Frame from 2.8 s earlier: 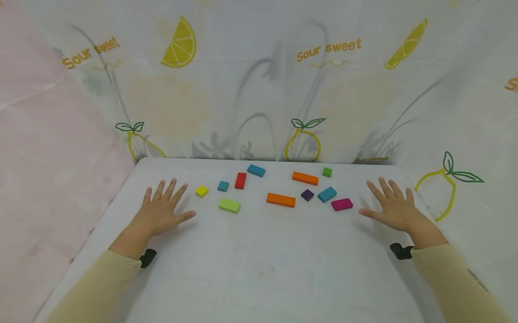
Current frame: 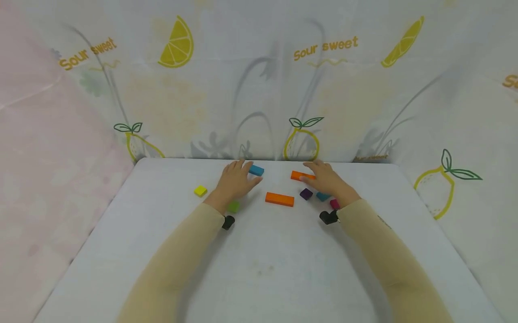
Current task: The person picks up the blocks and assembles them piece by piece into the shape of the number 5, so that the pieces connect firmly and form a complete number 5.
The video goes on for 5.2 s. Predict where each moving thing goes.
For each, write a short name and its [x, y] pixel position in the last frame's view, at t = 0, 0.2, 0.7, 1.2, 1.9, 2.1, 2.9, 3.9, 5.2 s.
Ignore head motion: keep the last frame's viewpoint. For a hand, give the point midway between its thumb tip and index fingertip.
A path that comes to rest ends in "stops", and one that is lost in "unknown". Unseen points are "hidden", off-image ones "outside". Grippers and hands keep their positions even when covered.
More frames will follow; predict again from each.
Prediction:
blue rectangular block: [256, 170] [256, 170] [256, 170] [256, 170] [257, 171] [260, 173] [266, 179] [263, 178] [261, 177]
long orange block: [303, 177] [303, 177] [303, 177] [303, 177] [300, 177] [297, 177] [287, 177] [280, 176] [278, 175]
left hand: [252, 170] [252, 167] [253, 167] [251, 169] [252, 171] [255, 173] [261, 178] [258, 178] [255, 177]
right hand: [299, 172] [298, 173] [299, 173] [302, 175] [299, 176] [296, 176] [287, 175] stops

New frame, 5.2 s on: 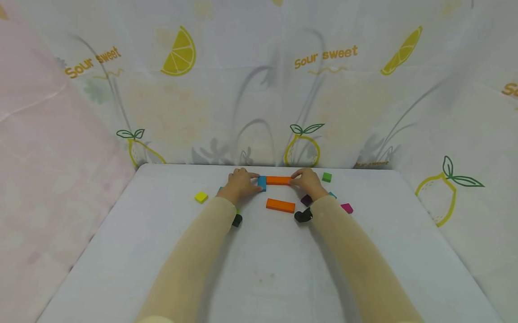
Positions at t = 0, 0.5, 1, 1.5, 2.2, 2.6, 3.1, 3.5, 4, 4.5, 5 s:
small green square block: [327, 177] [327, 177] [327, 177] [327, 177] [327, 177] [327, 177] [327, 177] [326, 177] [324, 178] [313, 179] [304, 180]
right hand: [286, 181] [286, 180] [286, 181] [288, 177] [311, 170] [319, 171] [323, 174] [324, 177] [322, 178] [310, 178] [302, 179]

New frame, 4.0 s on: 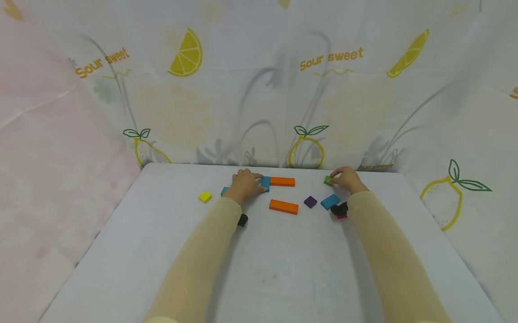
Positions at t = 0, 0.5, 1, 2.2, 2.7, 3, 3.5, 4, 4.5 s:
small green square block: [328, 179] [317, 181] [308, 181] [299, 182] stops
right hand: [326, 180] [314, 180] [305, 181] [295, 181] stops

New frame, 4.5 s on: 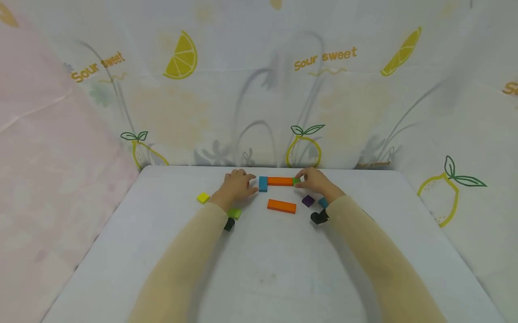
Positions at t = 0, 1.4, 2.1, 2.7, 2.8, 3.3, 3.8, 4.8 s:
red rectangular block: hidden [243, 188] [245, 193] [249, 196] [251, 196] [254, 198] [257, 199] [262, 198]
left hand: [252, 184] [238, 187] [240, 193] [246, 197] [247, 198] [249, 198] [251, 199] [255, 200]
right hand: [291, 183] [286, 207] stops

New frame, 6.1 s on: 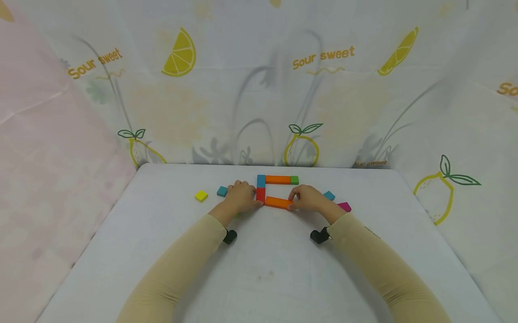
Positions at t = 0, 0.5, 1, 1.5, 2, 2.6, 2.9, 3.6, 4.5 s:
right hand: [285, 205] [285, 204] [286, 205] [286, 205] [286, 205] [292, 197] [300, 197] stops

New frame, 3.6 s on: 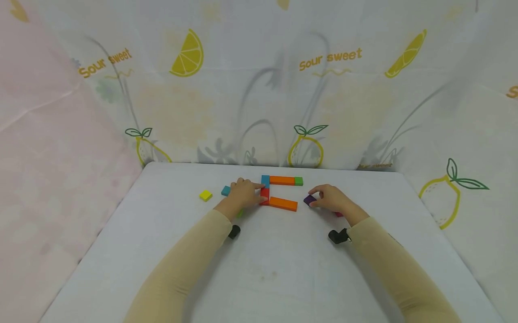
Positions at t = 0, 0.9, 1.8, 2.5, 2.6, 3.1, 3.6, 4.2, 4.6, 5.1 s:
right hand: [306, 200] [305, 202] [304, 206] [301, 207] [302, 207] [301, 207] [304, 203] [321, 200] [330, 202] [341, 209]

